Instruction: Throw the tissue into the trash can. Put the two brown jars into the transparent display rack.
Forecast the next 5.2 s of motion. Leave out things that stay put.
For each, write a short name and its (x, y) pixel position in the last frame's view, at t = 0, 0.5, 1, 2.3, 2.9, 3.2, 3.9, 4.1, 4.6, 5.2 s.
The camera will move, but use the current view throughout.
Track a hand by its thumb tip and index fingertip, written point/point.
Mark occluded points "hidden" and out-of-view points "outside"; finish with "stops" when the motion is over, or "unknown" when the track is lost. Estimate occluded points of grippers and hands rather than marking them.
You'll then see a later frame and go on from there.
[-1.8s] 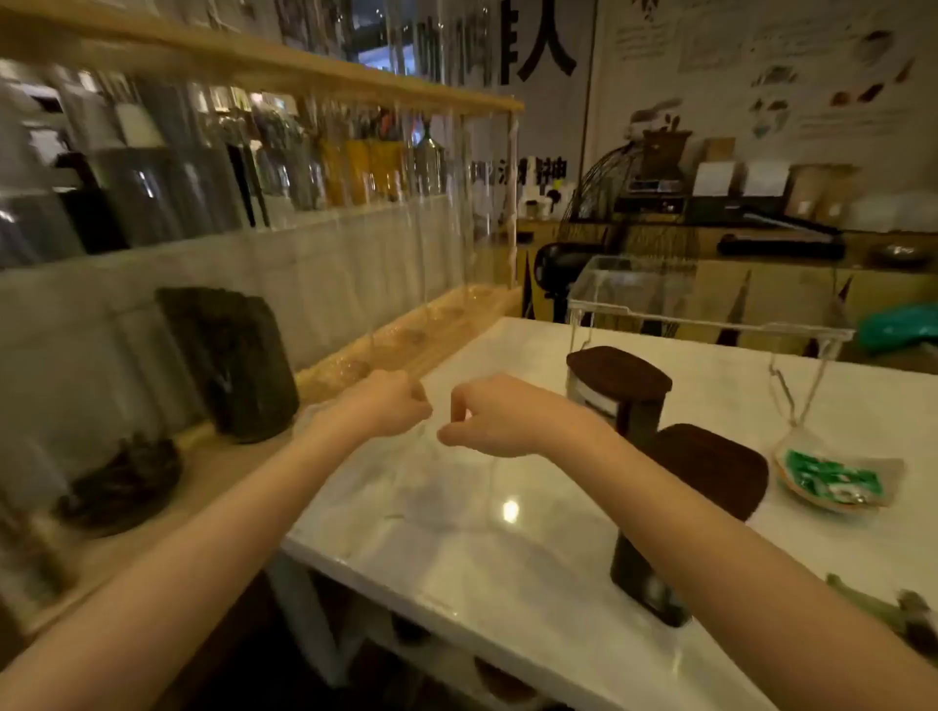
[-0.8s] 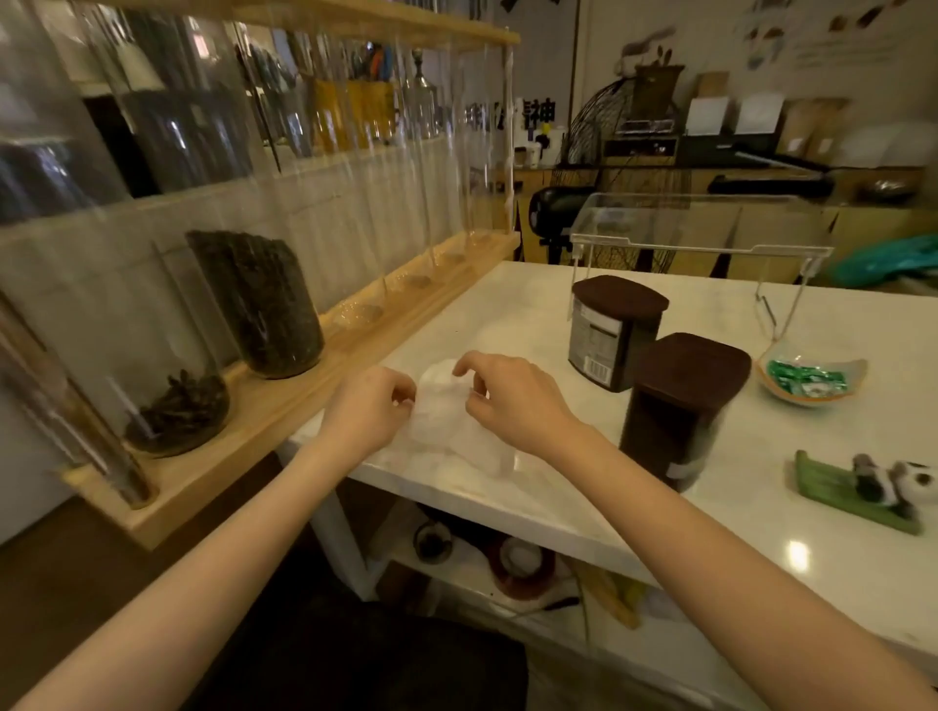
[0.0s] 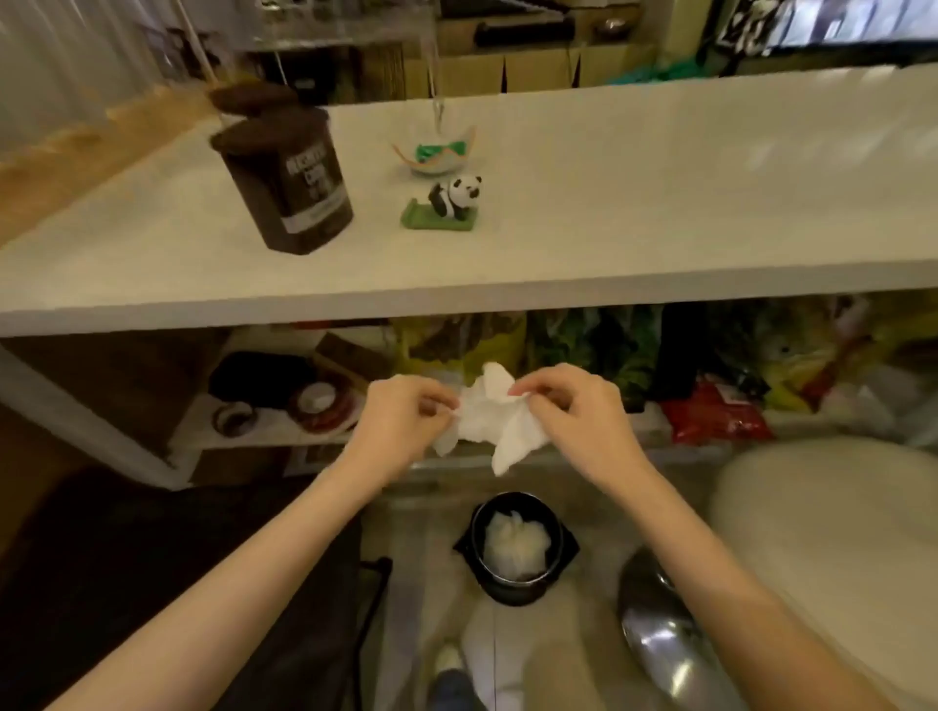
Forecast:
white tissue: (463, 419) (506, 520) (508, 534) (509, 565) hidden hidden hidden hidden hidden hidden
white tissue: (513, 422) (557, 534) (529, 541) (540, 569) hidden hidden hidden hidden hidden hidden
brown jar: (287, 179) (287, 179) (287, 179) (287, 179) (287, 179) (295, 186) (254, 97) (218, 7) outside outside
left hand: (451, 411)/(459, 402) (497, 520)/(506, 519) (500, 551)/(503, 548) (490, 347)/(484, 324) (275, 225)/(209, 162) (302, 228)/(267, 185) (277, 162)/(255, 123) (228, 50)/(219, 25) outside outside
right hand: (530, 395)/(508, 393) (570, 534)/(559, 528) (530, 563)/(528, 552) (547, 347)/(547, 339) (372, 179)/(366, 146) (342, 194)/(333, 147) (315, 102)/(293, 91) (287, 16)/(264, 3) outside outside

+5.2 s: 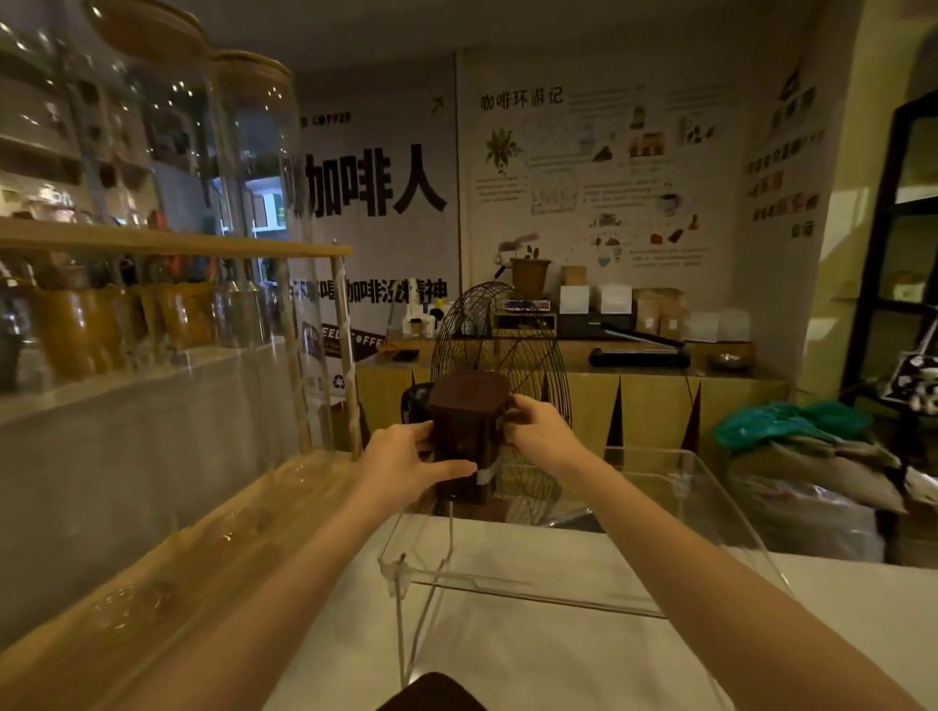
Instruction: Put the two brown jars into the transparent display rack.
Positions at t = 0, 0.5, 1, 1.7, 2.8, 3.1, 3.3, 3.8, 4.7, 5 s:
brown jar: (432, 696) (432, 696) (432, 696) outside (511, 539) (536, 463) (542, 456) (534, 448) (532, 437) (532, 437)
left hand: (477, 466)/(457, 428) (466, 456)/(446, 420) (444, 473)/(418, 413) outside/(366, 688) (501, 581)/(512, 479) (527, 464)/(529, 424) (529, 452)/(523, 417) (521, 433)/(511, 410) (528, 425)/(497, 400) (580, 489)/(550, 440)
right hand: (502, 426)/(490, 397) (489, 448)/(490, 418) (507, 558)/(482, 501) outside (518, 557)/(527, 449) (536, 471)/(551, 407) (540, 462)/(555, 415) (532, 448)/(552, 421) (566, 508)/(567, 469) (664, 630)/(651, 552)

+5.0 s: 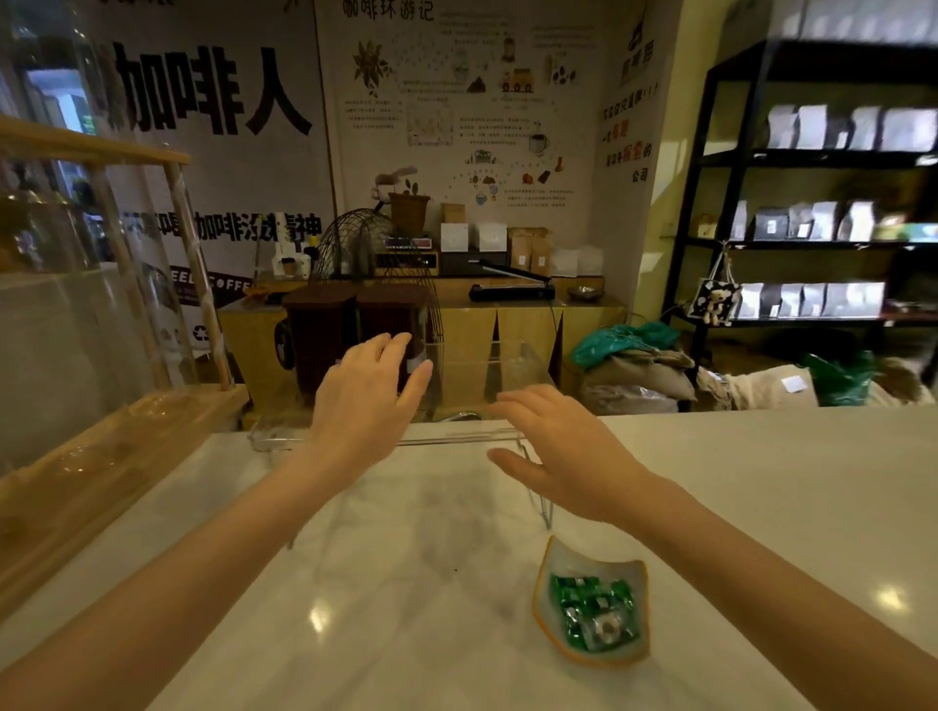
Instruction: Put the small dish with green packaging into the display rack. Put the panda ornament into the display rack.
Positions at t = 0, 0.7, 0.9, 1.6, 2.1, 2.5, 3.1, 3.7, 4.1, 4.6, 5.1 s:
small dish with green packets: (594, 607) (581, 597) (582, 596) (585, 533) (545, 364) (508, 362) (500, 359) (500, 355) stops
left hand: (427, 361)/(405, 328) (550, 593)/(545, 538) (551, 601)/(552, 578) (575, 560)/(568, 544) (528, 350)/(527, 371) (499, 350)/(501, 370) (494, 352)/(494, 367) (488, 342)/(477, 364) (524, 420)/(505, 368) outside/(649, 658) outside
right hand: (484, 446)/(480, 400) (608, 575)/(598, 537) (621, 566)/(606, 556) (630, 491)/(604, 495) (567, 327)/(574, 329) (537, 327)/(526, 326) (526, 323)/(517, 325) (529, 340)/(527, 333) (588, 448)/(577, 408) outside outside

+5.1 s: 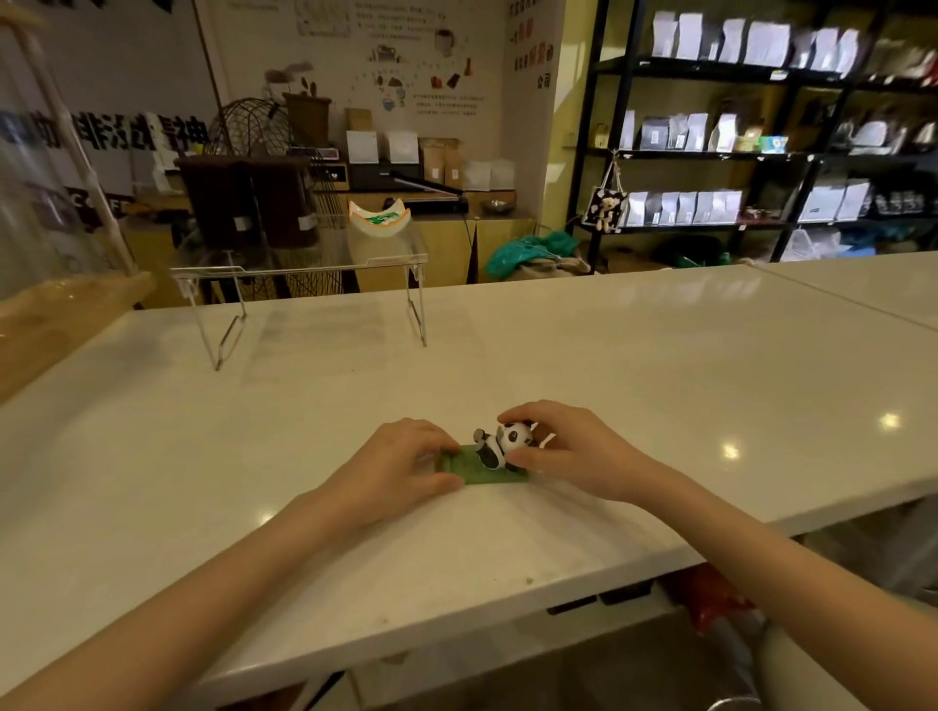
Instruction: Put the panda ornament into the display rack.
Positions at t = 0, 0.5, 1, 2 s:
panda ornament on green base: (494, 453) (453, 335) (403, 212) (396, 228)
left hand: (465, 477)/(465, 445) (420, 354)/(429, 329) (375, 229)/(375, 211) (375, 239)/(376, 230)
right hand: (506, 449)/(493, 417) (461, 323)/(455, 300) (409, 203)/(402, 179) (401, 219)/(406, 204)

